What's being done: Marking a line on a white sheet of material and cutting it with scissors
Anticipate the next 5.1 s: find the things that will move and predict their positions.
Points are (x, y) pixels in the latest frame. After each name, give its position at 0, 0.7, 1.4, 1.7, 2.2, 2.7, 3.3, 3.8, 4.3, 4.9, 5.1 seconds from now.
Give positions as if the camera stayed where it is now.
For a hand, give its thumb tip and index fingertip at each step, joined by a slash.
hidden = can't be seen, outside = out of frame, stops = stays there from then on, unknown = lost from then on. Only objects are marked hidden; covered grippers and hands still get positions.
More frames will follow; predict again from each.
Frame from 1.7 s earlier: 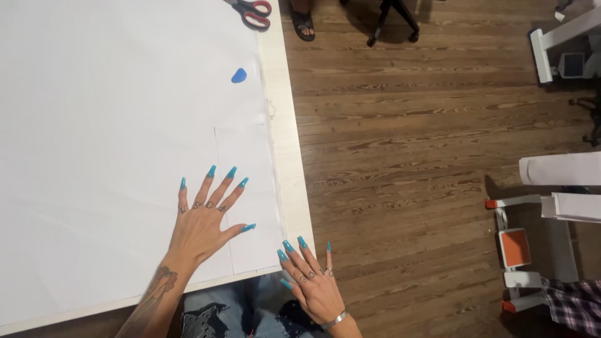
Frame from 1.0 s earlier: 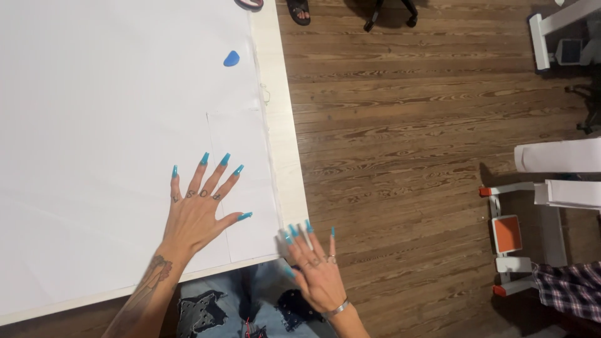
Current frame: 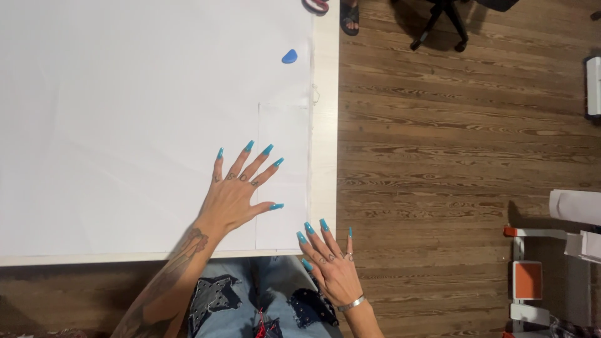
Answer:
blue tailor's chalk: (289, 57) (289, 57) (289, 57) (289, 57) (289, 57) (289, 57) (289, 57) (289, 57) (289, 57) (298, 47) (311, 82)
left hand: (276, 205)/(277, 165) (277, 206)/(279, 164) (277, 206)/(280, 164) (279, 205)/(281, 162) (278, 205)/(281, 163) (280, 207)/(277, 155) (275, 204)/(278, 153) (313, 146)/(293, 123) (313, 140)/(296, 116) (295, 140)/(296, 115) (312, 125)/(301, 104)
right hand: (309, 263)/(300, 240) (309, 262)/(302, 240) (310, 261)/(302, 239) (310, 260)/(302, 238) (310, 260)/(302, 239) (295, 163)/(283, 140) (306, 155)/(291, 133) (312, 152)/(300, 140) (305, 50)/(295, 27) (300, 48)/(301, 32) (318, 76)/(311, 66)

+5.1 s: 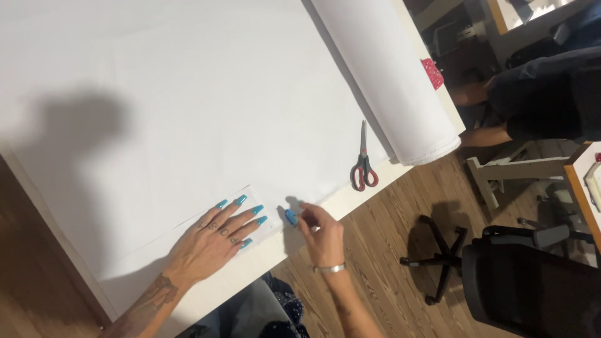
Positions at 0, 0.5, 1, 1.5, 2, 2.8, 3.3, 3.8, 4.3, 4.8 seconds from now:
blue tailor's chalk: (289, 215) (278, 218) (273, 218) (262, 198) (257, 192) (272, 222) (264, 204) (261, 197) (273, 214) (255, 187)
left hand: (246, 244)/(260, 222) (243, 242)/(258, 222) (240, 243)/(250, 225) (239, 243)/(252, 223) (238, 243)/(250, 224) (237, 242)/(251, 224) (238, 243)/(252, 225) (239, 243)/(251, 226) (241, 244)/(244, 203) (239, 244)/(245, 206)
right hand: (296, 219)/(301, 208) (283, 228)/(282, 220) (280, 229)/(276, 222) (269, 208)/(267, 203) (264, 201)/(262, 195) (278, 231)/(276, 225) (271, 212)/(268, 206) (268, 210)/(265, 204) (277, 222)/(278, 214) (264, 195)/(260, 188)

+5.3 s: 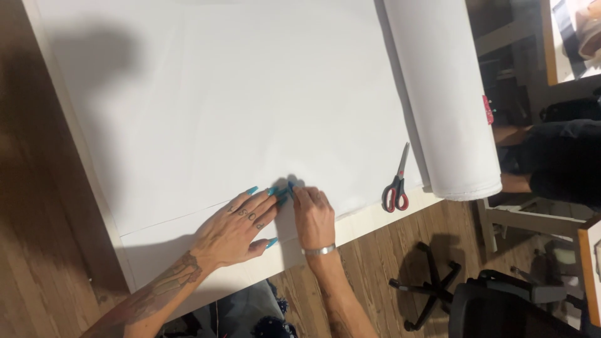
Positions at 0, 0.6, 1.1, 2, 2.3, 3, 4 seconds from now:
blue tailor's chalk: (290, 185) (296, 174) (277, 179) (280, 180) (268, 186) (271, 185) (280, 183)
right hand: (298, 197)/(294, 191) (304, 178)/(299, 171) (287, 182)/(284, 182) (292, 178)/(290, 179) (277, 182)/(273, 184) (281, 182)/(276, 184) (287, 193)/(307, 181)

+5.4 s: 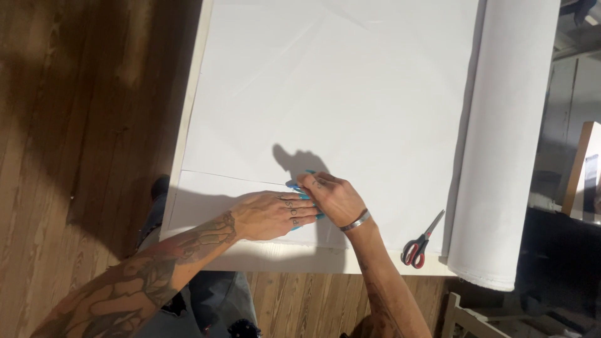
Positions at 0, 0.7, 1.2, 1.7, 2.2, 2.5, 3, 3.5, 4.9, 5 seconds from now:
blue tailor's chalk: (293, 184) (270, 184) (251, 183) (204, 178) (323, 178) (313, 179) (309, 180) (254, 178) (173, 178) (182, 178)
left hand: (294, 223)/(309, 211) (301, 225)/(306, 217) (299, 222)/(291, 222) (289, 223)/(282, 224) (292, 229)/(305, 221) (290, 231)/(302, 219) (227, 241)/(246, 210) (203, 239)/(235, 207) (207, 246)/(221, 217) (204, 243)/(229, 213)
right hand: (307, 186)/(306, 188) (281, 184)/(285, 186) (261, 182)/(261, 180) (215, 180)/(214, 173) (323, 185)/(351, 186) (316, 189)/(344, 193) (312, 190)/(341, 192) (270, 188)/(285, 179) (190, 181)/(184, 174) (196, 180)/(193, 174)

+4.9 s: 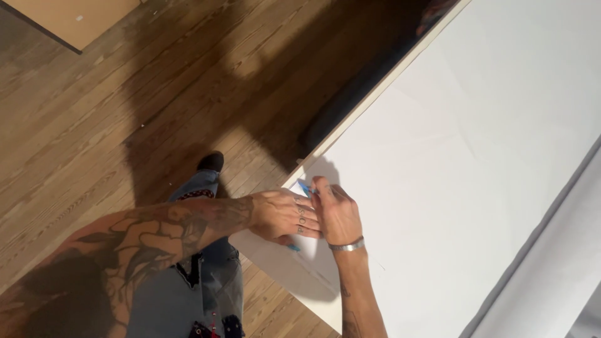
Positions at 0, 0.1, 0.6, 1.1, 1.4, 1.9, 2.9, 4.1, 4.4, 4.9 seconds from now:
blue tailor's chalk: (303, 185) (310, 189) (306, 187) (386, 235) (379, 273) (375, 289) outside (426, 317) stops
white rectangular paper pattern: (315, 239) (315, 239) (315, 239) (315, 239) (315, 239) (315, 239) (294, 252) (294, 221) (389, 173) (419, 187)
left hand: (296, 252)/(311, 234) (298, 249)/(322, 236) (298, 250)/(324, 235) (297, 247)/(331, 237) (302, 249)/(335, 238) (301, 247)/(334, 239) (277, 233)/(305, 254) (316, 190)/(314, 213) (412, 177)/(422, 191) (408, 189)/(430, 175)
right hand: (312, 195)/(315, 187) (318, 197)/(321, 192) (317, 194)/(317, 187) (393, 246)/(417, 260) (389, 285)/(407, 300) (383, 300)/(400, 310) outside outside outside outside

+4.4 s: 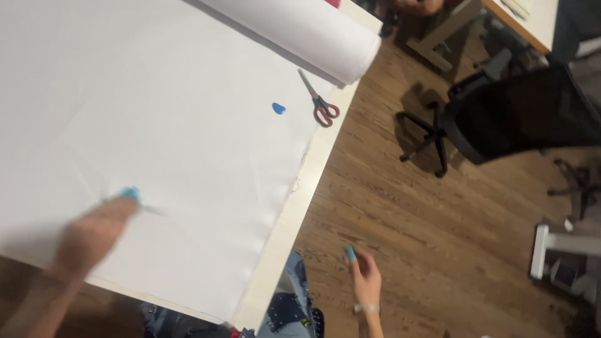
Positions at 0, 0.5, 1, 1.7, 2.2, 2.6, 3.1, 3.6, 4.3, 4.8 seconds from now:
red and black scissors: (318, 101) (318, 101) (328, 115) outside outside outside outside outside outside outside
white rectangular paper pattern: (136, 221) (137, 196) (124, 179) stops
left hand: (125, 215)/(136, 204) (135, 237)/(110, 218) outside/(70, 328) (158, 337)/(184, 302) (129, 334)/(125, 336) outside (121, 330)/(135, 306) (110, 314)/(124, 299) (152, 320)/(153, 322) (156, 309)/(155, 310)
right hand: (351, 256)/(353, 249) (328, 118)/(335, 96) (323, 133)/(337, 128) outside outside outside outside outside outside outside

